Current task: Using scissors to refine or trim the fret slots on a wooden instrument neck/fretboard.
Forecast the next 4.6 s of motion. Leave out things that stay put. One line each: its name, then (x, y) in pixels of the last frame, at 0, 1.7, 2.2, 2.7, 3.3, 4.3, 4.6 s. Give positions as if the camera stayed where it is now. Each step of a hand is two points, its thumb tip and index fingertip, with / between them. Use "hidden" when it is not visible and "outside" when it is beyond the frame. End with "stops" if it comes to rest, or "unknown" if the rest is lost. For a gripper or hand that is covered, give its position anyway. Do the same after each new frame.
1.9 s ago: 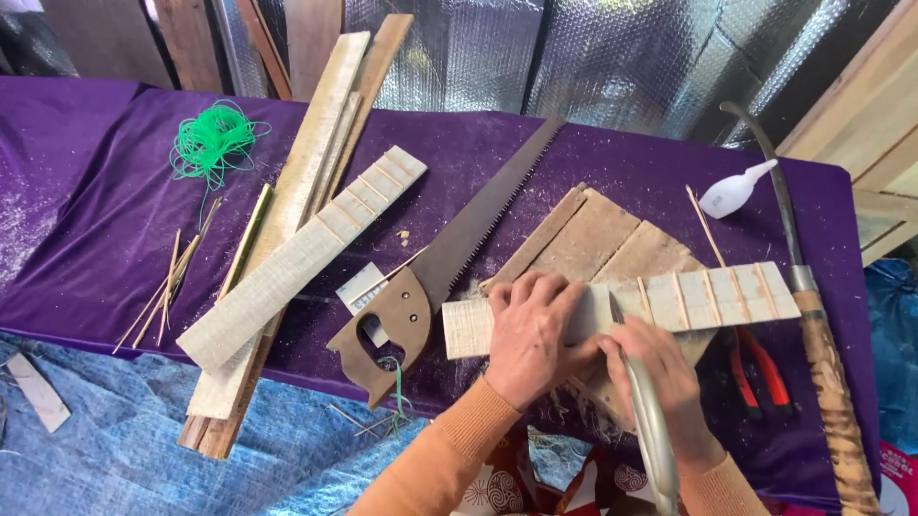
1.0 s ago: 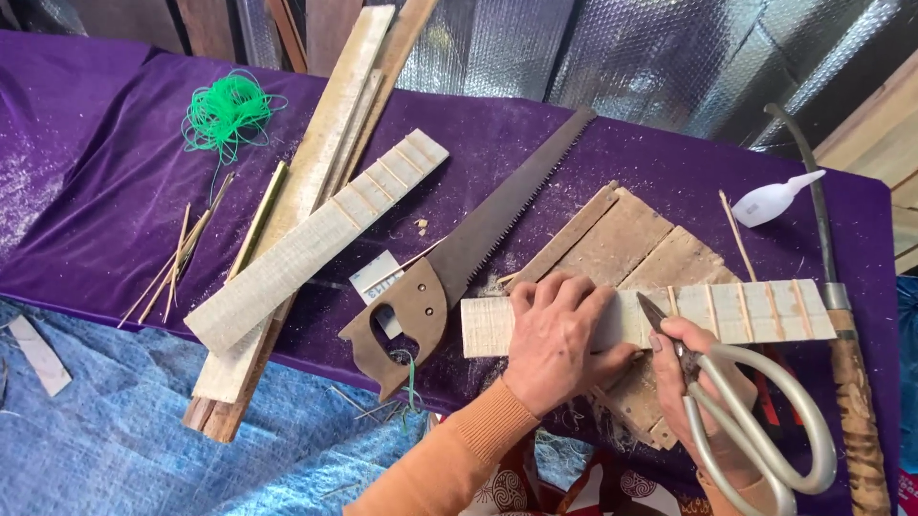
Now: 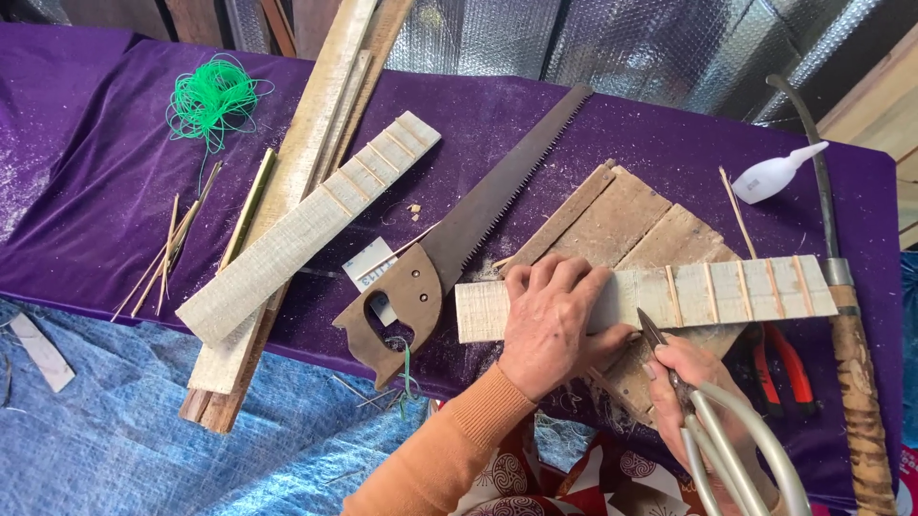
large metal scissors: (700, 416) (674, 472) (657, 444) (664, 435) (666, 434) (683, 425) (682, 426)
left hand: (632, 335)/(607, 281) (643, 404)/(656, 417) (664, 385)/(668, 392) (635, 345)/(603, 274) (628, 339)/(609, 279) stops
right hand: (655, 367)/(652, 372) (657, 459)/(655, 441) (653, 430)/(614, 471) (667, 417)/(646, 459) (671, 448)/(654, 450) (699, 469)/(684, 409) (703, 458)/(680, 401)

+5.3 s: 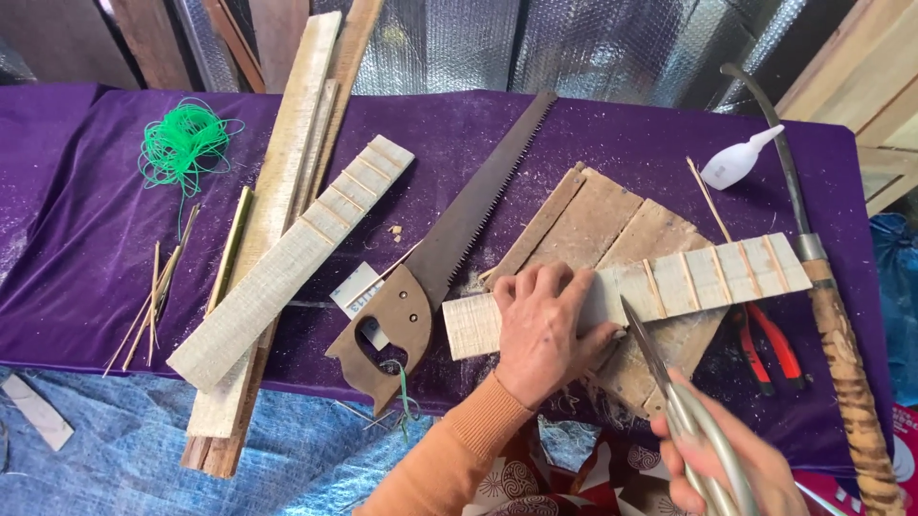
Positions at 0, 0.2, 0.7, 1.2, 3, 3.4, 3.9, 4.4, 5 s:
large metal scissors: (676, 404) (671, 393) (670, 386) (672, 385) (763, 466) (771, 368) (744, 356) (732, 358) (726, 368)
left hand: (615, 328)/(589, 280) (614, 330)/(591, 281) (616, 332)/(591, 284) (618, 328)/(592, 276) (691, 402)/(710, 420) (634, 351)/(594, 296) (617, 335)/(584, 275) stops
right hand: (677, 444)/(671, 375) (676, 439)/(667, 369) (677, 434)/(666, 363) (674, 432)/(667, 364) (680, 415)/(698, 386) (689, 331)/(679, 319) (668, 319)/(666, 314) (661, 322)/(659, 313) (662, 331)/(657, 322)

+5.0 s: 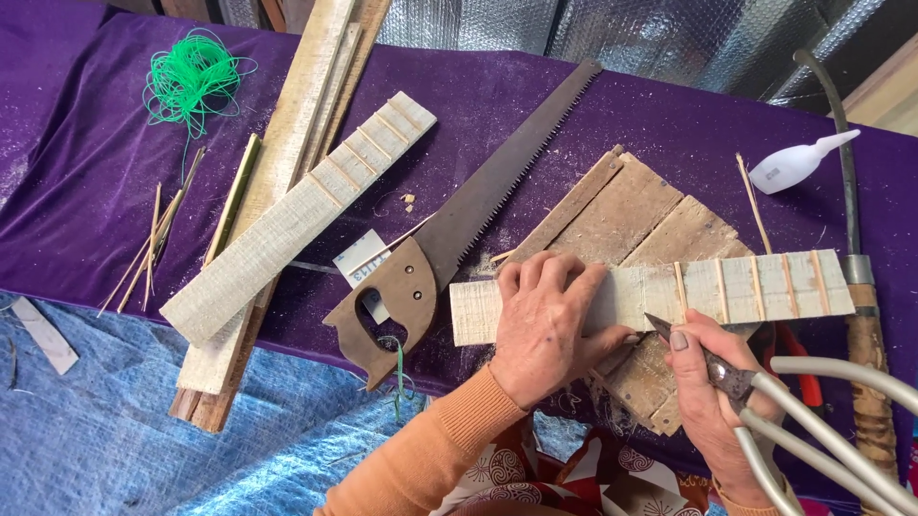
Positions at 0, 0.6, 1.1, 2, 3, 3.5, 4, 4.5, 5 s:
large metal scissors: (746, 391) (767, 434) (751, 394) (751, 430) (693, 434) (691, 421) (685, 427) (683, 416) (685, 418)
right hand: (681, 342)/(676, 332) (694, 376)/(688, 362) (688, 339)/(678, 341) (691, 365)/(688, 353) (652, 370)/(655, 391) (651, 368)/(656, 355) (645, 362)/(650, 353) stops

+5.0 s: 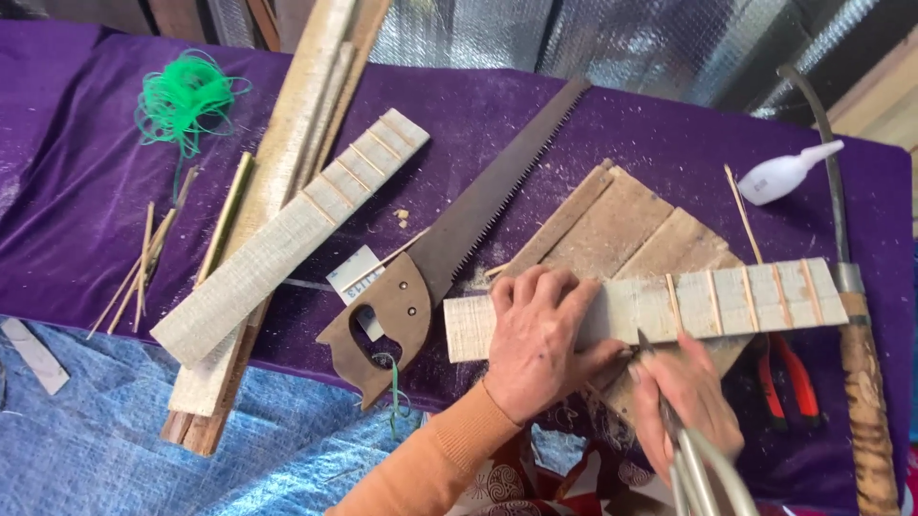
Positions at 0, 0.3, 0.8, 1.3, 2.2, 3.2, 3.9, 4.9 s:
large metal scissors: (678, 434) (675, 433) (673, 416) (675, 422) (669, 410) (669, 408) (728, 366) (712, 369)
right hand: (642, 374)/(640, 367) (637, 367)/(637, 365) (631, 356)/(638, 351) (630, 357)/(636, 352) (628, 347)/(633, 345) (628, 343)/(632, 341) (662, 316)/(664, 308) (648, 314)/(653, 312)

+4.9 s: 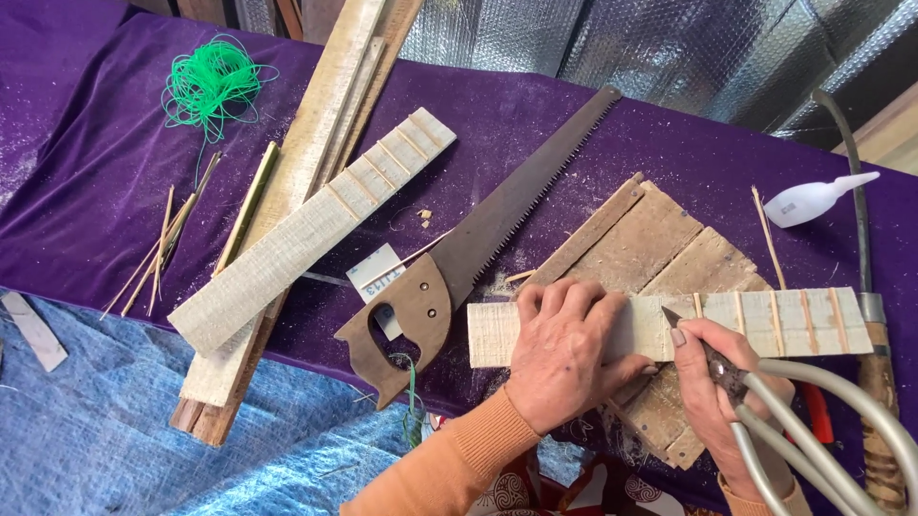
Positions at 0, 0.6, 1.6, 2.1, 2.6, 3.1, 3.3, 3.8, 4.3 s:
large metal scissors: (740, 394) (738, 421) (742, 460) (734, 428) (719, 440) (723, 460) (722, 476) (757, 481) (726, 465)
left hand: (649, 368)/(620, 304) (653, 370)/(624, 303) (664, 370)/(629, 304) (656, 367)/(622, 307) (658, 366)/(624, 306) (662, 371)/(628, 303) (662, 371)/(630, 302) (658, 369)/(636, 294) (658, 369)/(636, 297)
right hand: (676, 334)/(681, 332) (683, 363)/(688, 353) (683, 390)/(692, 375) (677, 365)/(684, 353) (673, 377)/(676, 366) (674, 395)/(680, 386) (676, 408)/(681, 399) (702, 410)/(707, 397) (678, 398)/(686, 385)

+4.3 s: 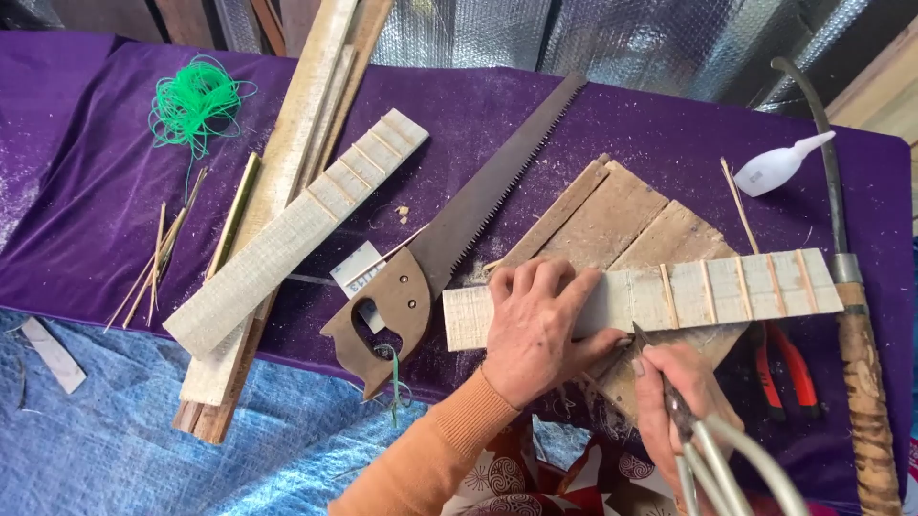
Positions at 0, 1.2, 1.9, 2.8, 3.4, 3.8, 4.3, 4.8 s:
large metal scissors: (688, 427) (676, 449) (681, 401) (680, 367) (689, 356) (685, 353) (701, 358) (686, 354)
right hand: (642, 367)/(648, 354) (635, 378)/(638, 373) (635, 346)/(645, 333) (629, 315)/(626, 313) (635, 308)/(642, 298) (634, 308)/(641, 294) (651, 310)/(654, 300) (637, 304)/(641, 295)

